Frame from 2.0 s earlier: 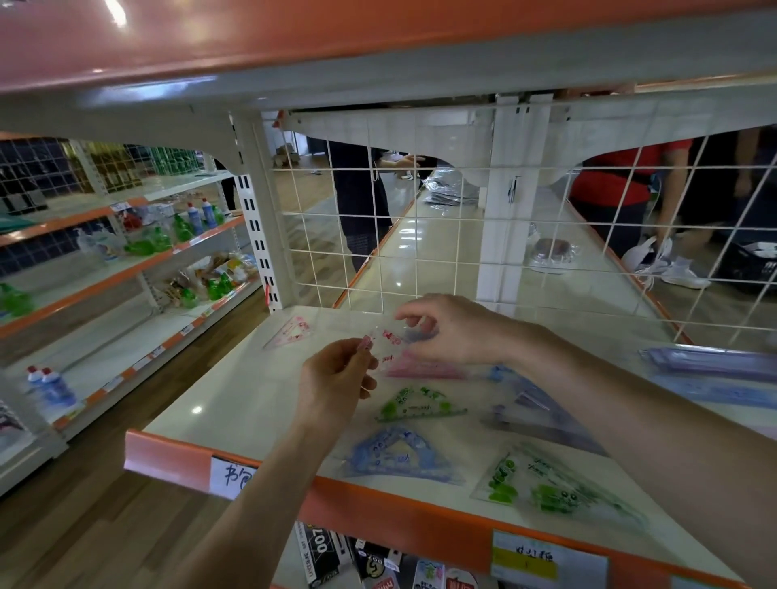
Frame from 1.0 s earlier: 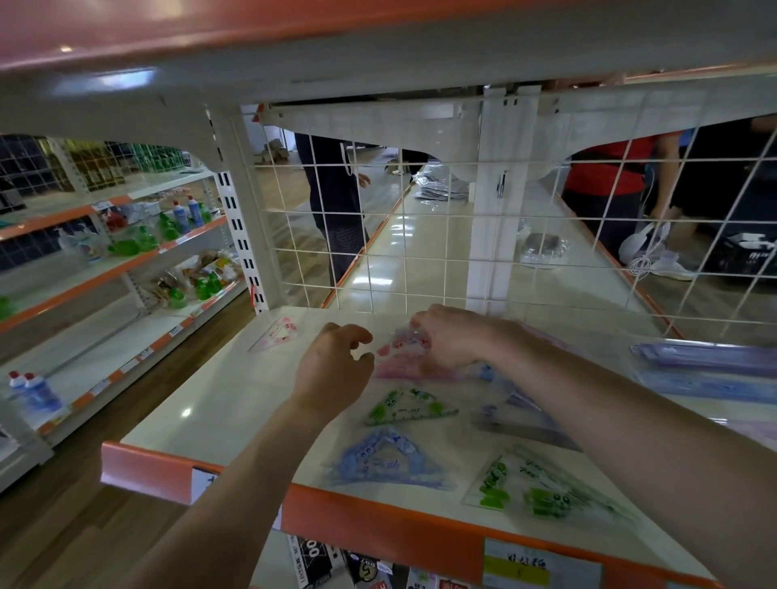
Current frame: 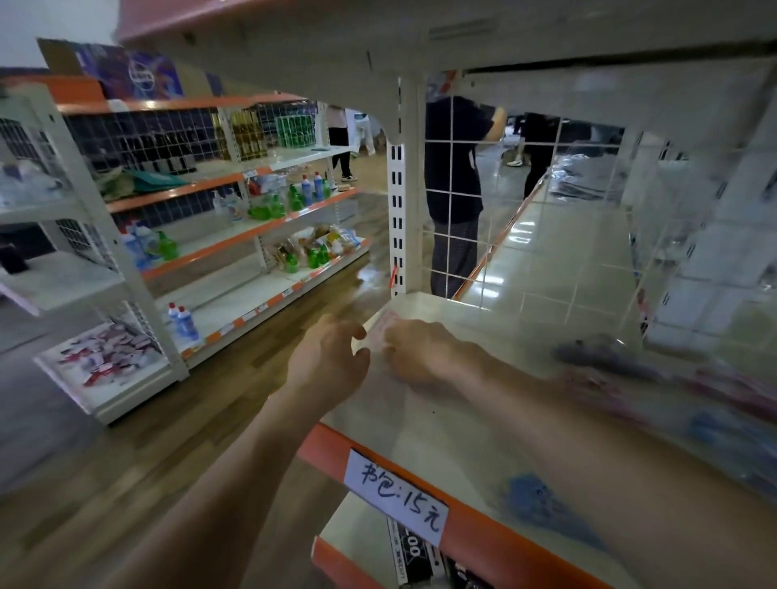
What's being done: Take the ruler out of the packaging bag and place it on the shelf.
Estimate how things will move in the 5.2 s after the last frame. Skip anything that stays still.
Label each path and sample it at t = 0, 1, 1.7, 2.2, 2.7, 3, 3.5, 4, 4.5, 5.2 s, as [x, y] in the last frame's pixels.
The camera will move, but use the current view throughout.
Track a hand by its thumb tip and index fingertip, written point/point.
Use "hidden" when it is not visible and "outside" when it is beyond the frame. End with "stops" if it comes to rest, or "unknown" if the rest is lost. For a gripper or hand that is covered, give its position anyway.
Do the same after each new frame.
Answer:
small clear pink set square: [381, 329] [428, 328] [600, 335] [604, 370] [580, 384] [591, 389] [612, 398] stops
left hand: [367, 343]/[364, 327] [412, 330]/[412, 317] [576, 349]/[571, 334] [557, 361]/[562, 357] [555, 365]/[562, 366] [690, 428]/[668, 441] outside outside outside outside
right hand: [391, 351]/[390, 335] [414, 349]/[427, 325] [603, 368]/[596, 301] [609, 394]/[621, 380] [592, 393]/[589, 356] [686, 409]/[685, 395] outside outside outside outside

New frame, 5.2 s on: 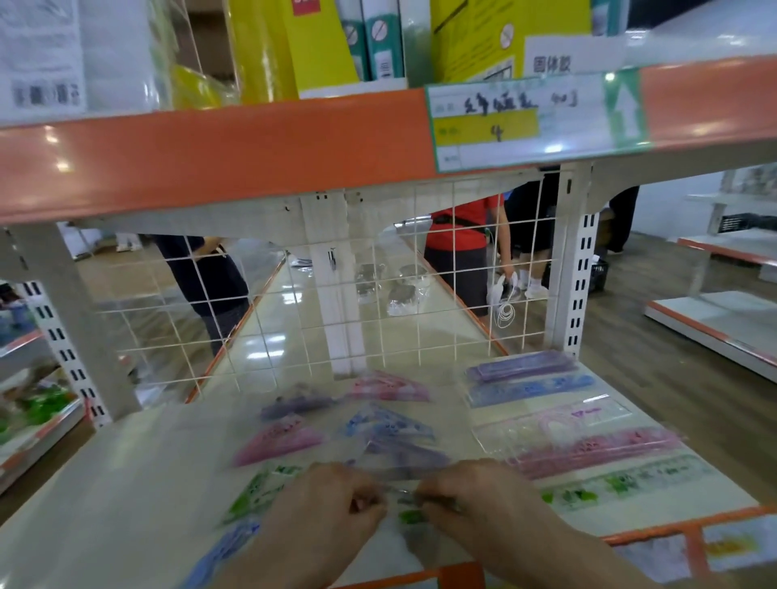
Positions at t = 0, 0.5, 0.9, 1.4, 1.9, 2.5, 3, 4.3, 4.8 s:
stack of long green set squares: [410, 505] [406, 521] [403, 541] [403, 542] [414, 547] stops
stack of long purple set squares: [398, 457] [398, 457] [398, 457] [398, 457] [398, 457] [386, 457] [385, 451] [383, 473] [385, 474]
left hand: [394, 491]/[391, 489] [363, 494]/[373, 473] [378, 547]/[371, 505] [364, 543]/[357, 528] [362, 450]/[346, 446] [394, 470]/[363, 457] [396, 455]/[369, 448] [355, 476]/[358, 468] [358, 474]/[353, 483]
right hand: [416, 496]/[407, 486] [430, 497]/[412, 476] [430, 502]/[422, 513] [413, 549]/[421, 528] [406, 452]/[412, 424] [414, 472]/[425, 459] [411, 469]/[424, 465] [415, 460]/[422, 452] [430, 461]/[434, 458]

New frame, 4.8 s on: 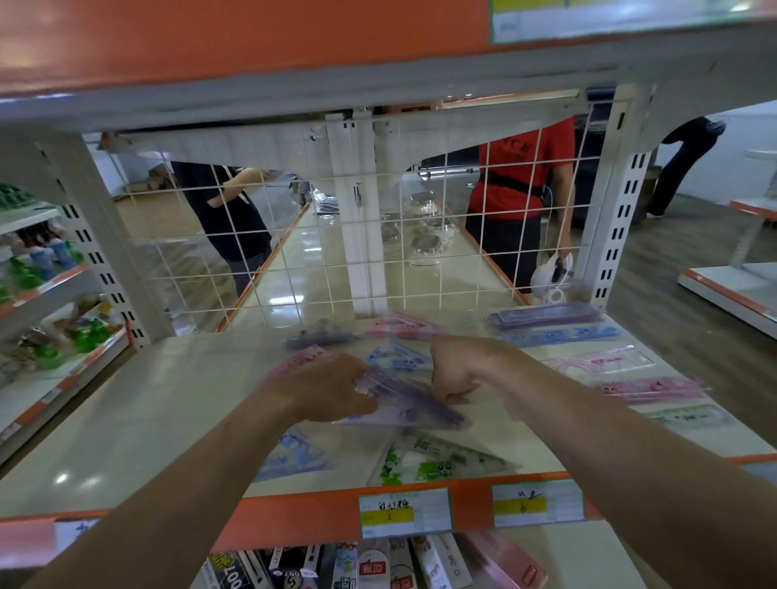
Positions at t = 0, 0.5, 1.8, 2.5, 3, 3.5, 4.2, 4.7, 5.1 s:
stack of long purple set squares: [402, 403] [401, 406] [397, 392] [395, 384] [401, 388] [399, 366] [399, 371] [405, 352] [402, 381]
left hand: [377, 398]/[373, 405] [381, 398]/[387, 397] [407, 412]/[394, 392] [373, 374]/[371, 390] [377, 372]/[389, 366] [372, 355]/[361, 374] [379, 369]/[374, 379] [380, 370]/[361, 359] [375, 392]/[369, 385]
right hand: [446, 393]/[452, 389] [434, 388]/[440, 385] [421, 410]/[420, 389] [407, 385]/[401, 371] [414, 380]/[404, 369] [419, 373]/[403, 325] [425, 379]/[432, 385] [422, 360]/[431, 365] [423, 386]/[430, 386]

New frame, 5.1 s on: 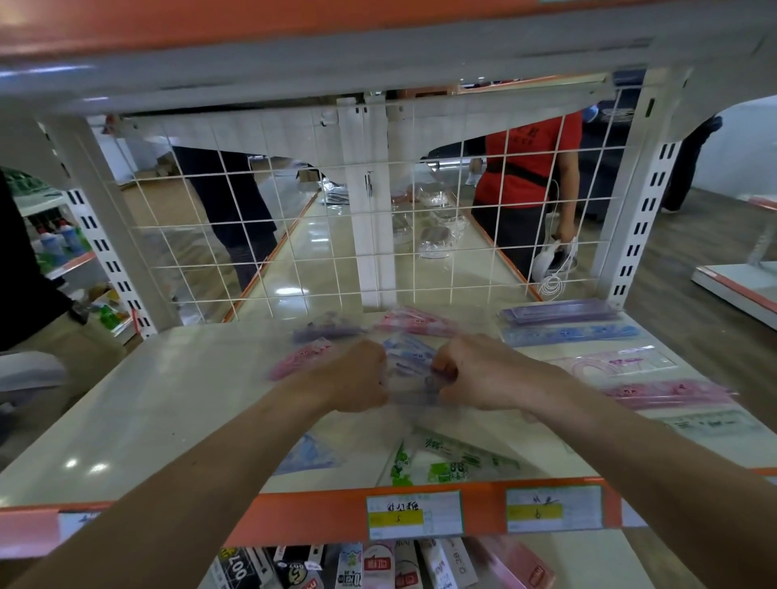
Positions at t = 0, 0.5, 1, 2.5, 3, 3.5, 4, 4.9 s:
stack of long purple set squares: [412, 378] [421, 389] [415, 387] [432, 396] stops
left hand: [385, 389]/[378, 381] [381, 394]/[372, 350] [381, 393]/[372, 396] [401, 342]/[392, 335] [401, 333]/[392, 335] [385, 339]/[383, 330] [386, 330]/[394, 341] [400, 323]/[402, 329]
right hand: [434, 383]/[441, 383] [441, 376]/[441, 348] [442, 385]/[454, 386] [433, 352]/[438, 339] [433, 351]/[436, 346] [433, 354]/[444, 351] [448, 346]/[440, 352] [438, 327]/[431, 334]

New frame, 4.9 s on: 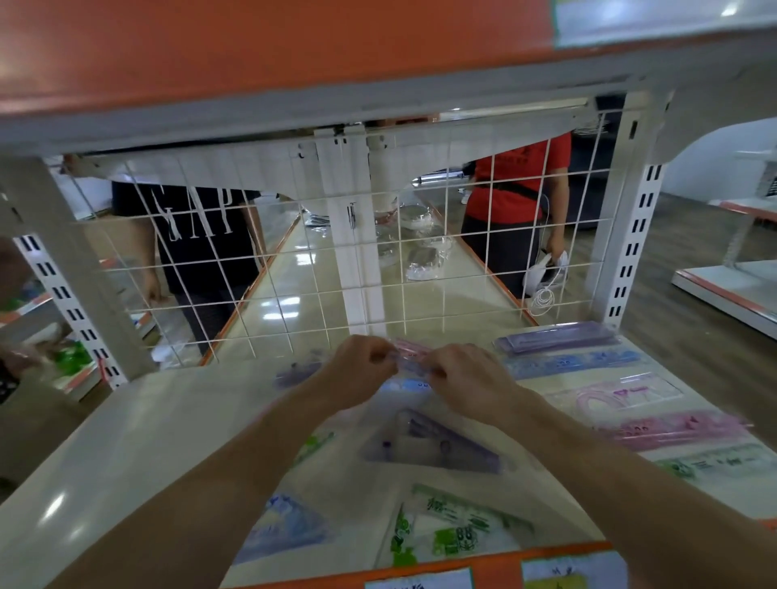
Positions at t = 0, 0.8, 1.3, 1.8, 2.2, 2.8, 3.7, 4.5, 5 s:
stack of long blue set squares: [412, 376] [412, 386] [411, 389] [414, 402] stops
left hand: [392, 362]/[394, 367] [380, 382]/[382, 385] [387, 399]/[383, 383] [371, 355]/[370, 342] [383, 340]/[380, 340] [390, 339]/[392, 328] [394, 336]/[390, 324] [388, 345]/[403, 339] [384, 327]/[392, 334]
right hand: [432, 364]/[425, 371] [443, 387]/[455, 392] [438, 392]/[446, 395] [436, 350]/[431, 334] [431, 353]/[436, 346] [426, 344]/[432, 343] [434, 344]/[431, 346] [421, 337]/[422, 342] [423, 333]/[418, 341]

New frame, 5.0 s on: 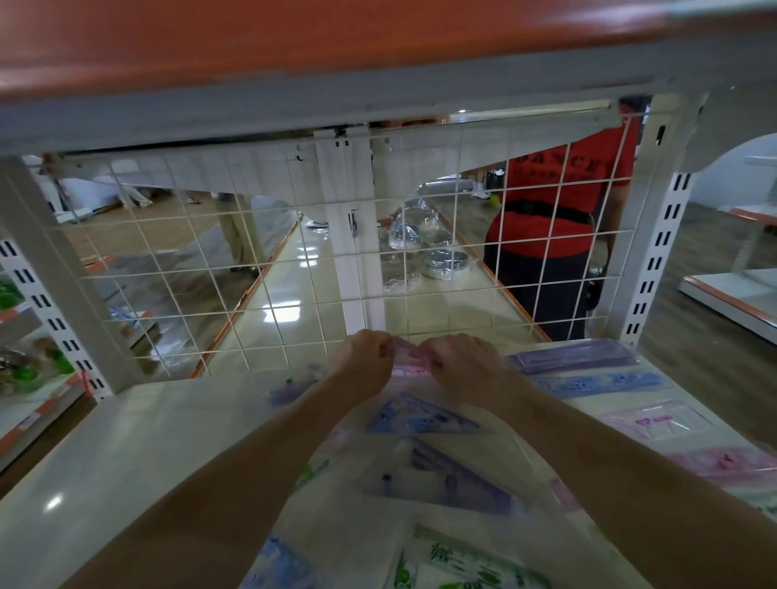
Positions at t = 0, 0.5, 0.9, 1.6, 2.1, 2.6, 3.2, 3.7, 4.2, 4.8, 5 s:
stack of long pink set squares: [410, 359] [415, 350] [424, 363] [424, 370] stops
stack of small purple set squares: [295, 387] [295, 387] [295, 387] [295, 387] [295, 387] [295, 387] [299, 377] [294, 367] [295, 378] [299, 369] [303, 369]
left hand: [385, 341]/[394, 348] [390, 340]/[390, 346] [399, 366]/[398, 350] [396, 366]/[395, 354] [348, 347]/[356, 336] [288, 369]/[276, 380] [306, 381]/[297, 385] [292, 366]/[291, 374] [295, 380]/[293, 379] [286, 367]/[291, 379] [293, 371]/[301, 363]
right hand: [428, 350]/[422, 357] [446, 362]/[439, 359] [448, 371]/[455, 375] [445, 383]/[454, 375] [439, 363]/[445, 349] [324, 374]/[350, 374] [315, 382]/[335, 367] [324, 369]/[327, 367] [320, 389]/[330, 377] [328, 361]/[325, 369] [330, 358]/[323, 357]

